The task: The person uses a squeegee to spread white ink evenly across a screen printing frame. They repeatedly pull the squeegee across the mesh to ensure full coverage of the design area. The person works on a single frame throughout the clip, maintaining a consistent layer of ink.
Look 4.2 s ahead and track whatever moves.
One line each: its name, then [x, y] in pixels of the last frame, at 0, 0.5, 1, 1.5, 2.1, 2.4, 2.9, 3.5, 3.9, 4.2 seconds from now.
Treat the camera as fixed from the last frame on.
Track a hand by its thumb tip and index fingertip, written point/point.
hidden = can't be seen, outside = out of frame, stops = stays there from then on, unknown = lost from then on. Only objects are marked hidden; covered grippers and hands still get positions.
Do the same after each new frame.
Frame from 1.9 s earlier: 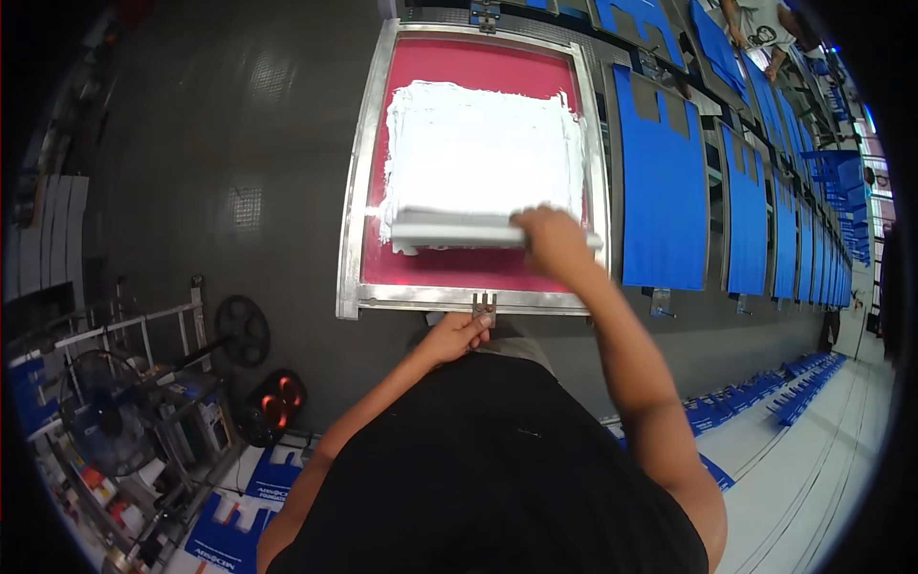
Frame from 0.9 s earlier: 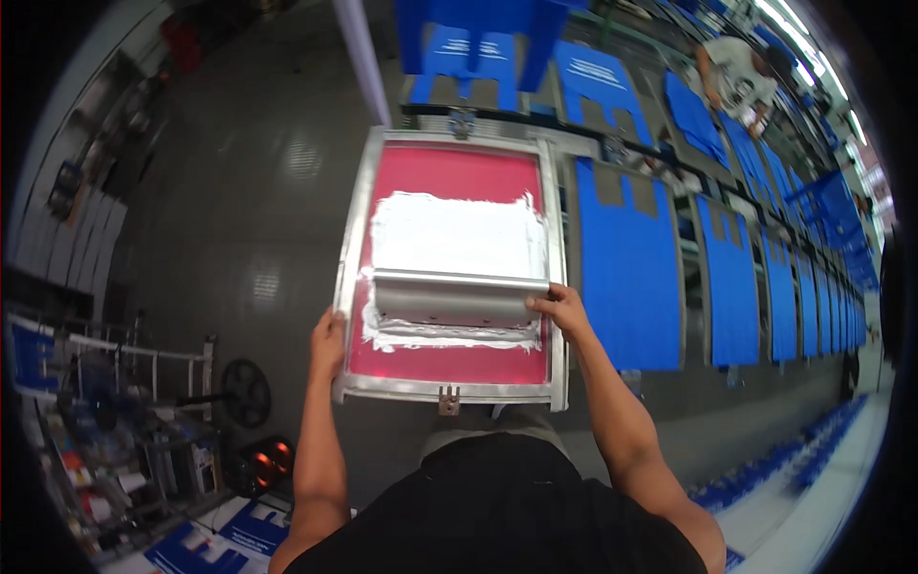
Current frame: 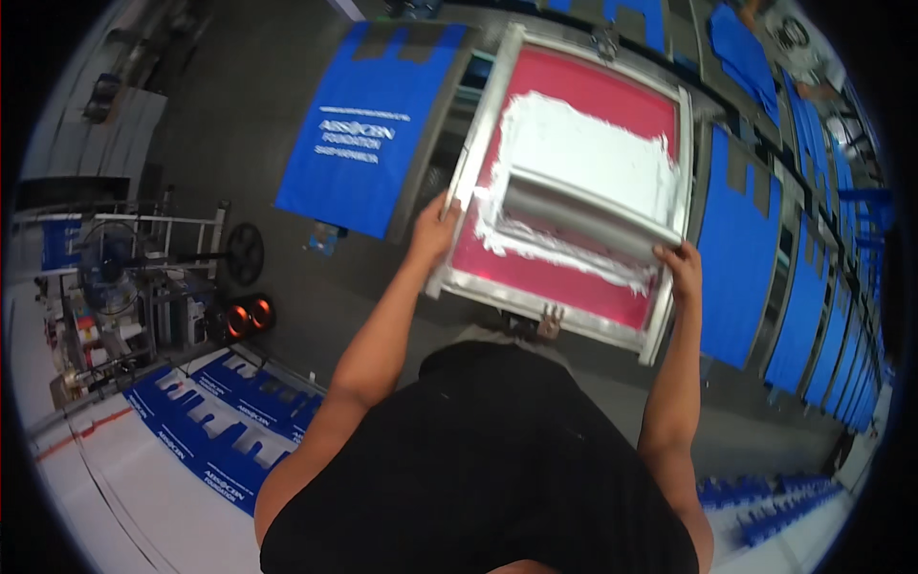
aluminum-handled squeegee: [591, 218] [579, 222] [562, 272] [576, 182] [557, 286] [592, 143] [579, 177] [585, 169] [556, 277] [592, 141]
left hand: [454, 203]/[451, 193] [450, 200]/[446, 191] [504, 255]/[511, 229] [515, 177]/[525, 155] [496, 267]/[507, 251] [535, 138]/[533, 125] [521, 172]/[526, 157] [528, 162]/[530, 150] [490, 257]/[507, 239] [543, 136]/[539, 121]
right hand: [656, 250]/[659, 237] [645, 253]/[649, 243] [630, 302]/[623, 283] [632, 211]/[627, 193] [621, 310]/[614, 287] [648, 182]/[640, 163] [641, 215]/[632, 199] [641, 208]/[635, 185] [622, 303]/[614, 281] [650, 180]/[641, 164]

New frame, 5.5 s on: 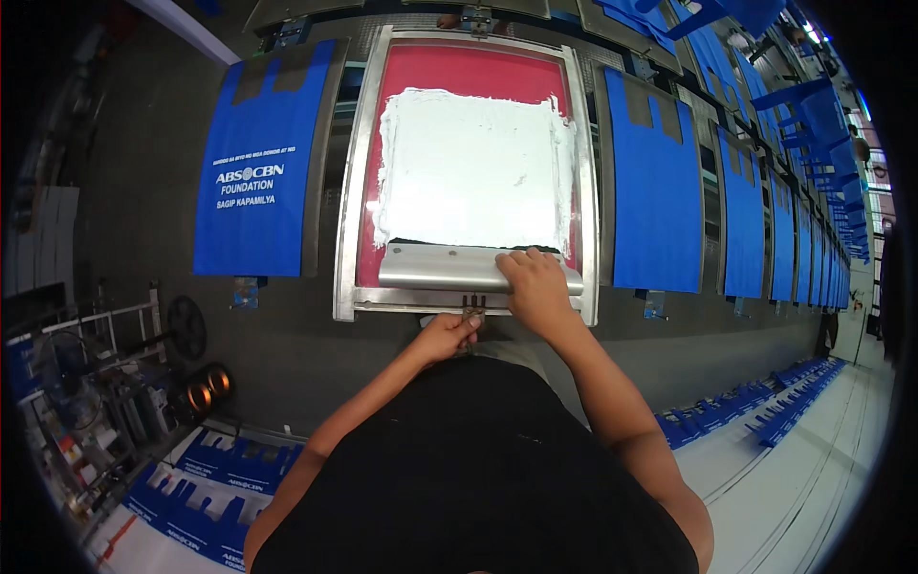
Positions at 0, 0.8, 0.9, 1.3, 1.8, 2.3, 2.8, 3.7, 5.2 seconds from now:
aluminum-handled squeegee: [479, 270] [482, 200] [493, 204] [502, 212] [492, 196] [492, 207] [491, 252] [491, 264] [484, 205]
left hand: [477, 317]/[473, 340] [354, 218]/[346, 211] [357, 233]/[348, 222] [371, 225]/[366, 215] [366, 225]/[357, 220] [370, 224]/[361, 219] [427, 248]/[427, 231] [427, 285]/[429, 265] [422, 213]/[425, 197]
right hand: [519, 281]/[505, 259] [554, 210]/[554, 198] [563, 214]/[563, 202] [566, 221]/[569, 206] [562, 207]/[568, 194] [558, 213]/[562, 202] [565, 261]/[552, 245] [562, 276]/[551, 259] [555, 213]/[540, 198]

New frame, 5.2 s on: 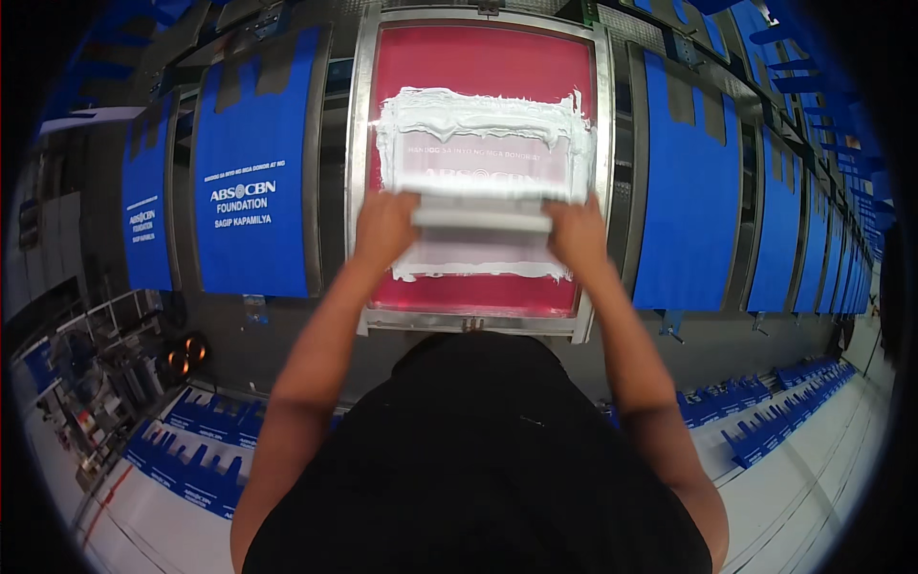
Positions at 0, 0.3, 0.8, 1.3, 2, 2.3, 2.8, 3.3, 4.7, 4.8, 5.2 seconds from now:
metal screen printing frame with red mesh: [482, 169] [482, 169] [482, 169] [482, 169] [483, 165] [482, 169] [482, 163] [488, 171] [691, 221] [690, 221] [684, 217]
aluminum-handled squeegee: [482, 217] [483, 204] [484, 145] [483, 139] [484, 90] [483, 108] [483, 279] [488, 220] [687, 240] [685, 240] [684, 232]
left hand: [411, 223]/[414, 206] [410, 216]/[412, 193] [413, 157]/[414, 139] [419, 150]/[415, 135] [480, 341]/[479, 351] [486, 348]/[482, 364] [483, 330]/[473, 348] [387, 272]/[373, 270] [600, 246]/[581, 232] stops
right hand: [562, 230]/[547, 210] [570, 224]/[554, 206] [567, 174]/[554, 150] [562, 161]/[549, 144] [542, 101]/[524, 78] [541, 126]/[517, 101] [540, 292]/[530, 266] [563, 233]/[568, 219] [732, 256]/[730, 243] stops

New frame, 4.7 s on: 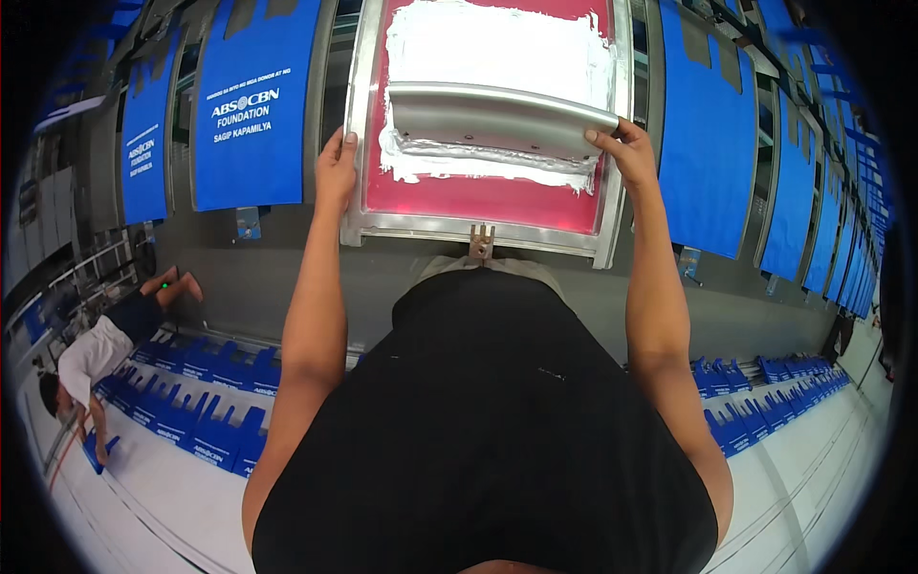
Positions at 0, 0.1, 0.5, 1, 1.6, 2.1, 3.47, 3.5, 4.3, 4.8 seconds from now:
aluminum-handled squeegee: [502, 118] [502, 118] [510, 113] [505, 157] [493, 174] [496, 166] [501, 40] [500, 44] [494, 193] [504, 15]
left hand: [353, 134]/[350, 127] [353, 134]/[349, 128] [369, 135]/[356, 126] [413, 152]/[420, 133] [411, 182]/[412, 159] [422, 171]/[427, 150] [431, 58]/[426, 41] [431, 60]/[424, 42] [411, 183]/[422, 160] [440, 18]/outside
right hand: [590, 135]/[593, 122] [589, 137]/[592, 124] [595, 139]/[597, 125] [589, 182]/[580, 161] [581, 191]/[571, 169] [578, 186]/[563, 156] [583, 78]/[568, 60] [586, 80]/[569, 62] [581, 202]/[566, 178] [593, 37]/[572, 18]

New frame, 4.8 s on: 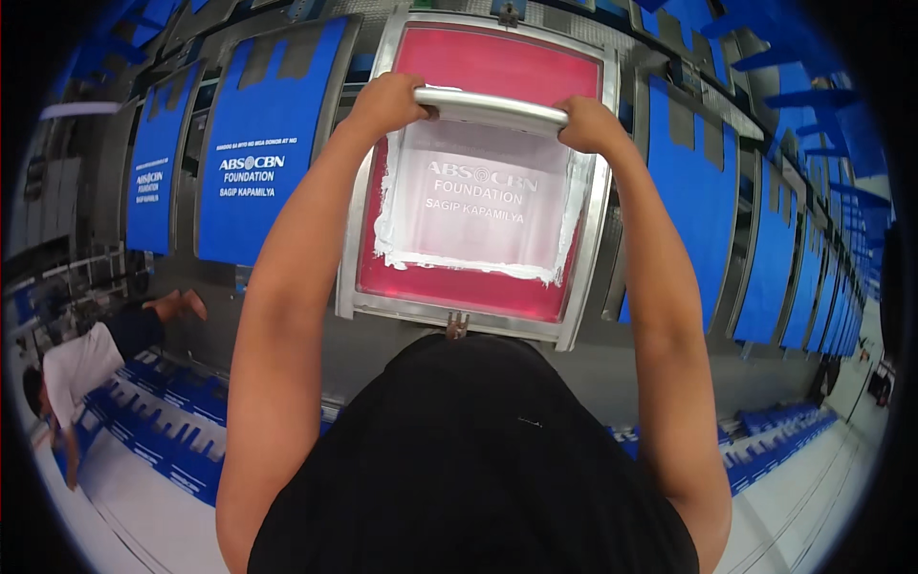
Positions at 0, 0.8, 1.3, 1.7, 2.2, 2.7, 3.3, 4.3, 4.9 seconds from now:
aluminum-handled squeegee: [491, 108] [487, 96] [473, 276] [488, 220] [497, 218] [491, 217] [490, 204] [488, 143] [478, 277]
left hand: [431, 110]/[419, 84] [469, 342]/[463, 362] [467, 328]/[452, 348] [400, 273]/[385, 275] [356, 226]/[354, 212] [353, 222]/[352, 211] [354, 208]/[353, 200] [418, 154]/[421, 136] [406, 288]/[412, 269]
right hand: [572, 130]/[555, 108] [545, 118]/[524, 95] [522, 296]/[515, 276] [567, 246]/[569, 233] [581, 243]/[582, 228] [571, 239]/[574, 223] [569, 226]/[573, 209] [563, 176]/[555, 157] [552, 305]/[542, 283]

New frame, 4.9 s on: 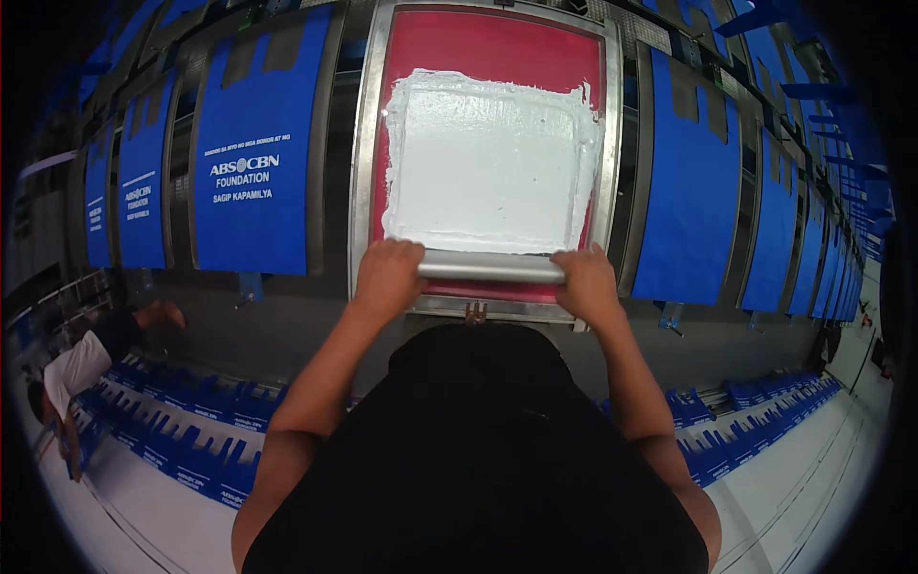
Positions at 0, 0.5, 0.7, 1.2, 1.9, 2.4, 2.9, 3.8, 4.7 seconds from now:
metal screen printing frame with red mesh: [488, 152] [488, 152] [488, 152] [488, 152] [488, 152] [488, 152] [493, 151] [487, 146] [643, 185]
aluminum-handled squeegee: [491, 267] [493, 127] [484, 277] [487, 218] [487, 272] [498, 90] [491, 78] [492, 248] [660, 251]
left hand: [415, 284]/[420, 264] [425, 145]/[414, 123] [406, 270]/[414, 251] [410, 222]/[412, 200] [408, 260]/[420, 244] [432, 91]/[405, 59] [485, 328]/[482, 338] [482, 320]/[470, 333] [547, 247]/[527, 226]
right hand: [568, 292]/[557, 269] [578, 163]/[564, 143] [566, 278]/[552, 258] [578, 238]/[563, 214] [569, 277]/[554, 256] [591, 111]/[568, 87] [555, 93]/[537, 72] [564, 266]/[568, 240] [713, 273]/[712, 259]

